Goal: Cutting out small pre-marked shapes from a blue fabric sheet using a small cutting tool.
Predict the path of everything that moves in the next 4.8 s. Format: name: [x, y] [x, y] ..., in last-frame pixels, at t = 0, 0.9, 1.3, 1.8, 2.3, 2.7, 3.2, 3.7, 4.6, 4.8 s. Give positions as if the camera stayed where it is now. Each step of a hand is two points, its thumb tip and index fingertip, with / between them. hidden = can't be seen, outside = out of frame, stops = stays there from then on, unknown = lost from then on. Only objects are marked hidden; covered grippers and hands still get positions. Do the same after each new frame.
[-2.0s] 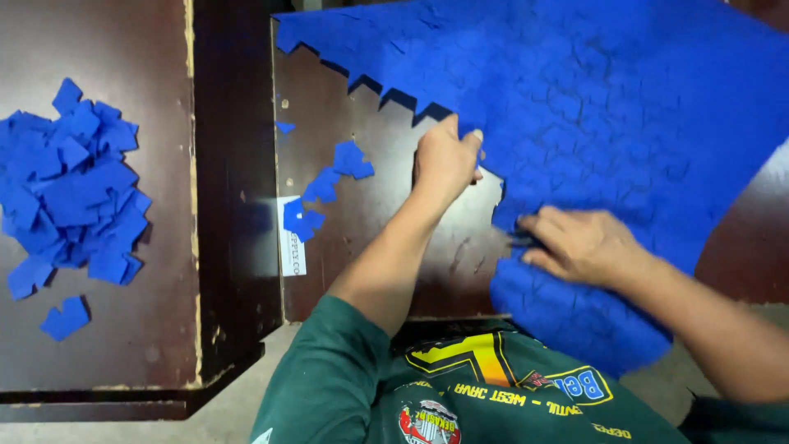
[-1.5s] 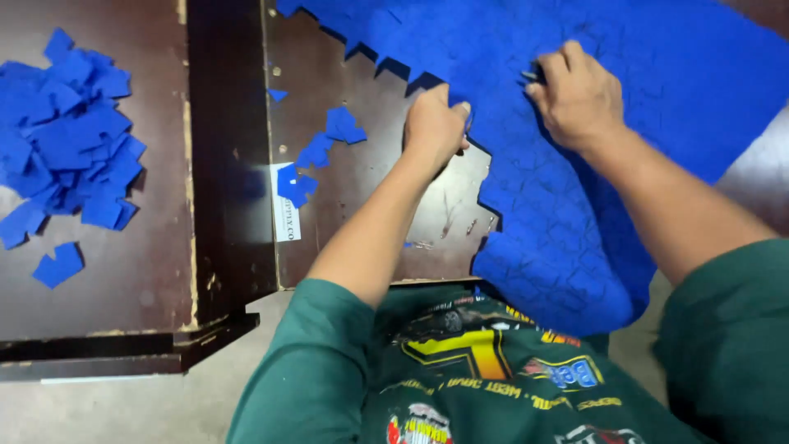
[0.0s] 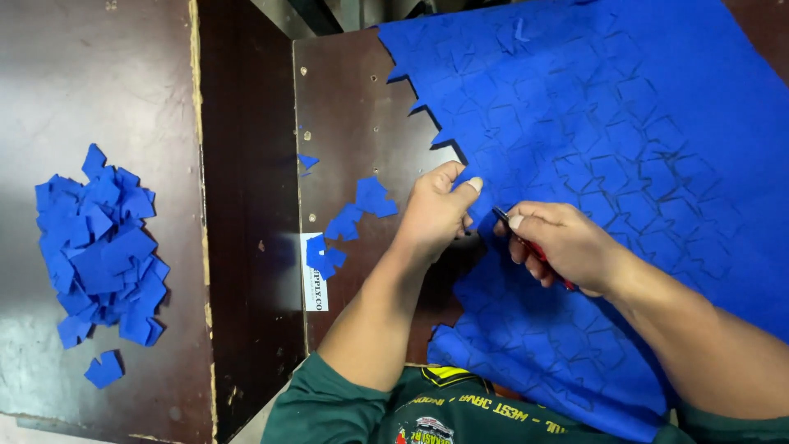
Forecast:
red-handled thread snips: [533, 247] [527, 248] [527, 249] [526, 248] [523, 245] [521, 243] [522, 243] [521, 242] [517, 236] [517, 236]
left hand: [476, 182]/[481, 187] [481, 200]/[481, 210] [488, 205]/[487, 214] [482, 205]/[484, 217] [487, 204]/[487, 213] [486, 203]/[486, 213] [486, 204]/[486, 215] [491, 206]/[489, 218] [491, 198]/[488, 211] [490, 198]/[486, 212]

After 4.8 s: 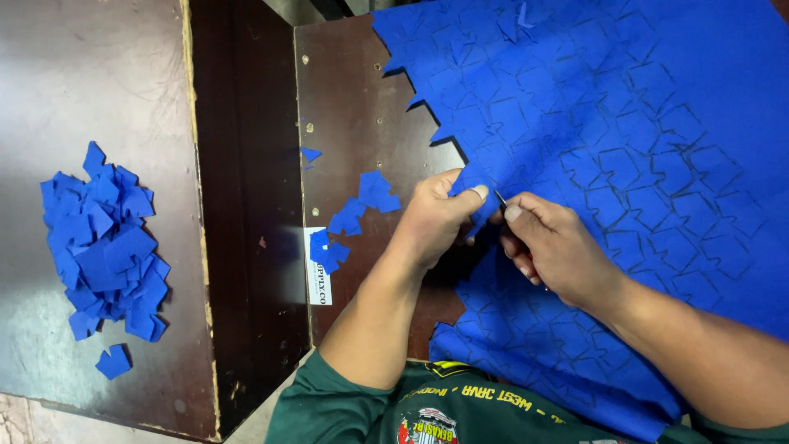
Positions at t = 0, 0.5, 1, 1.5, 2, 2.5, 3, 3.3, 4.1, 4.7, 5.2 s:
large blue marked fabric sheet: [614, 179] [612, 178] [612, 178] [612, 179] [612, 178] [621, 189] [613, 193] [609, 188] [590, 163] stops
red-handled thread snips: [518, 232] [516, 229] [514, 227] [512, 227] [512, 226] [522, 234] [585, 205] [539, 164] [530, 179] stops
small blue fabric pentagon: hidden hidden [481, 191] [479, 192] [480, 193] [477, 178] [474, 183] [476, 182] [472, 174] stops
left hand: [490, 193]/[485, 208] [486, 199]/[478, 212] [488, 203]/[482, 215] [490, 204]/[482, 218] [491, 206]/[483, 221] [480, 196]/[486, 193] [461, 208]/[491, 186] [466, 203]/[484, 192] [469, 176]/[479, 184] [470, 174]/[473, 190] [470, 182]/[485, 186]
right hand: [510, 207]/[493, 233] [506, 205]/[494, 234] [503, 203]/[490, 229] [502, 200]/[489, 227] [504, 201]/[488, 222] [522, 205]/[499, 206] [577, 167]/[553, 168] [515, 141]/[493, 145] [521, 175]/[513, 199] [511, 176]/[507, 198] [511, 177]/[508, 202]

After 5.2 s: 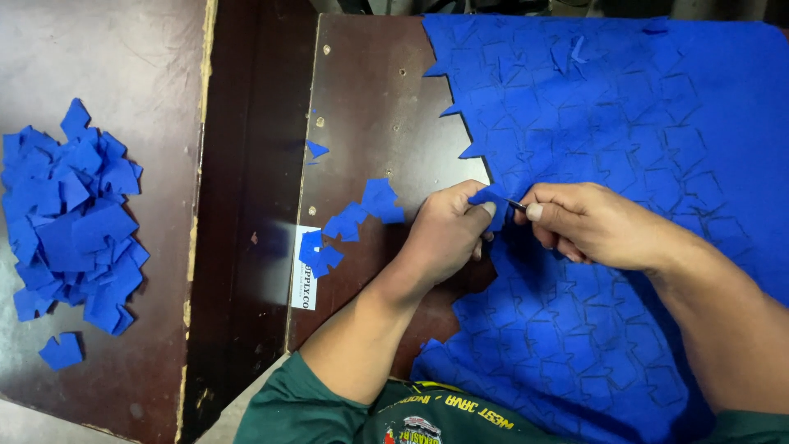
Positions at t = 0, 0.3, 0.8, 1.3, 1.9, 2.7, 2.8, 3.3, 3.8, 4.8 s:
large blue marked fabric sheet: [616, 210] [617, 209] [615, 209] [615, 209] [613, 208] [613, 211] [612, 211] [614, 209] [630, 233] [630, 236]
red-handled thread snips: [542, 215] [541, 214] [541, 215] [538, 214] [536, 215] [532, 216] [531, 216] [523, 214] [546, 207] [561, 204]
small blue fabric pentagon: [493, 201] [493, 202] [493, 203] [491, 205] [493, 207] [493, 212] [492, 212] [488, 208] [497, 202] [511, 214]
left hand: [488, 208]/[502, 215] [489, 208]/[497, 220] [490, 212]/[499, 219] [491, 206]/[488, 217] [496, 204]/[485, 230] [493, 206]/[476, 230] [492, 208]/[475, 230] [496, 210]/[477, 231] [491, 208]/[503, 200] [513, 217]/[510, 218]
right hand: [529, 209]/[520, 233] [529, 207]/[522, 229] [528, 209]/[522, 230] [526, 208]/[521, 230] [524, 208]/[526, 232] [516, 209]/[514, 230] [516, 209]/[512, 228] [510, 207]/[503, 222] [532, 197]/[523, 184] [529, 205]/[531, 185]

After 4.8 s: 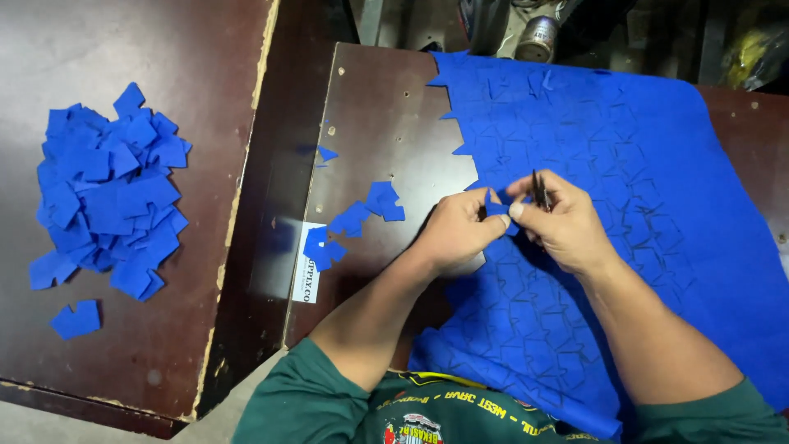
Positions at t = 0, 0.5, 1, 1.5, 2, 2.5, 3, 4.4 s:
red-handled thread snips: [541, 205] [537, 218] [518, 220] [518, 219] [518, 220] [515, 221] [516, 220] [540, 211]
small blue fabric pentagon: [501, 213] [491, 184] [490, 180] [490, 182] [490, 181] [488, 180] [493, 183] [512, 199]
left hand: [502, 216]/[500, 217] [492, 190]/[492, 203] [486, 187]/[488, 196] [491, 192]/[490, 201] [491, 195]/[491, 202] [487, 184]/[490, 199] [493, 191]/[489, 207] [503, 214]/[503, 213]
right hand: [516, 206]/[517, 189] [540, 185]/[516, 182] [520, 204]/[499, 203] [517, 201]/[500, 207] [517, 201]/[500, 209] [513, 204]/[497, 210] [515, 201]/[505, 218] [519, 199]/[526, 189]

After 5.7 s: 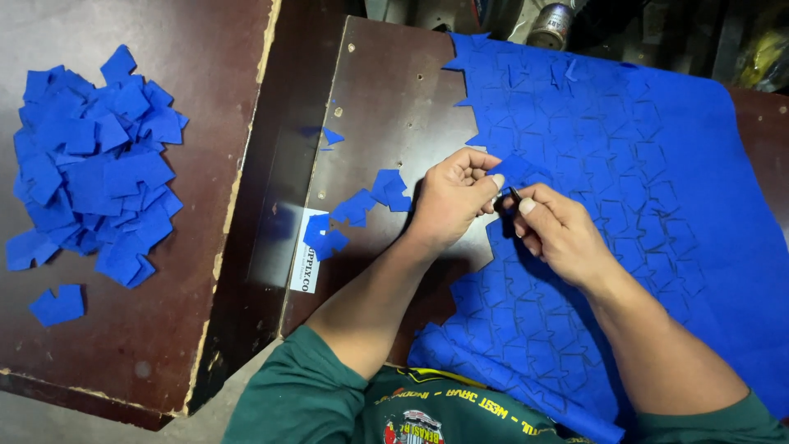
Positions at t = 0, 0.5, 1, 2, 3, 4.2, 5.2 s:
left hand: [497, 180]/[499, 166] [502, 182]/[505, 169] [501, 181]/[505, 169] [497, 186]/[503, 178] [498, 181]/[497, 173] [503, 181]/[500, 183] [503, 179]/[499, 183]

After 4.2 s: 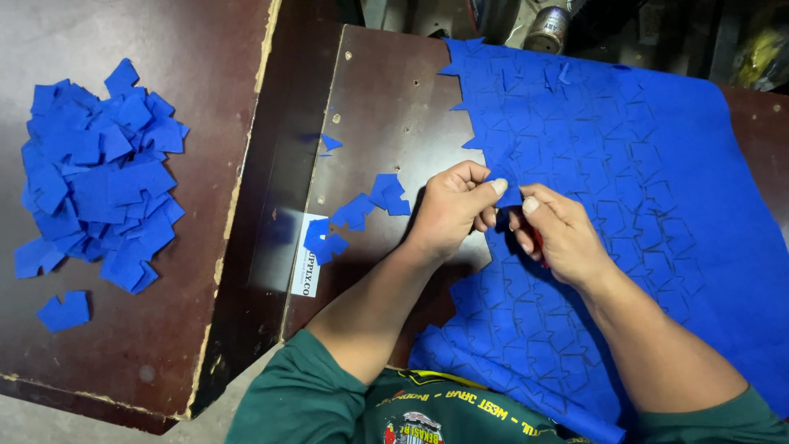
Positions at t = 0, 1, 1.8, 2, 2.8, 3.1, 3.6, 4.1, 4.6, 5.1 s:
red-handled thread snips: [529, 222] [520, 223] [518, 222] [518, 223] [518, 223] [539, 203] [542, 214] [518, 214] stops
small blue fabric pentagon: [505, 185] [504, 184] [504, 185] [506, 187] [508, 188] [507, 188] [490, 175] [494, 184] [498, 189] [500, 190]
left hand: [501, 183]/[498, 186] [500, 181]/[497, 186] [502, 184]/[499, 187] [502, 186]/[500, 189] [502, 184]/[500, 191] [504, 187]/[503, 192] [477, 170]/[477, 164] [497, 189]/[498, 178] [500, 188]/[499, 184] [503, 186]/[502, 185]
right hand: [528, 203]/[507, 206] [523, 205]/[505, 206] [522, 205]/[502, 206] [521, 204]/[502, 208] [519, 200]/[505, 214] [522, 202]/[524, 188] [538, 193]/[518, 178] [523, 204]/[506, 196] stops

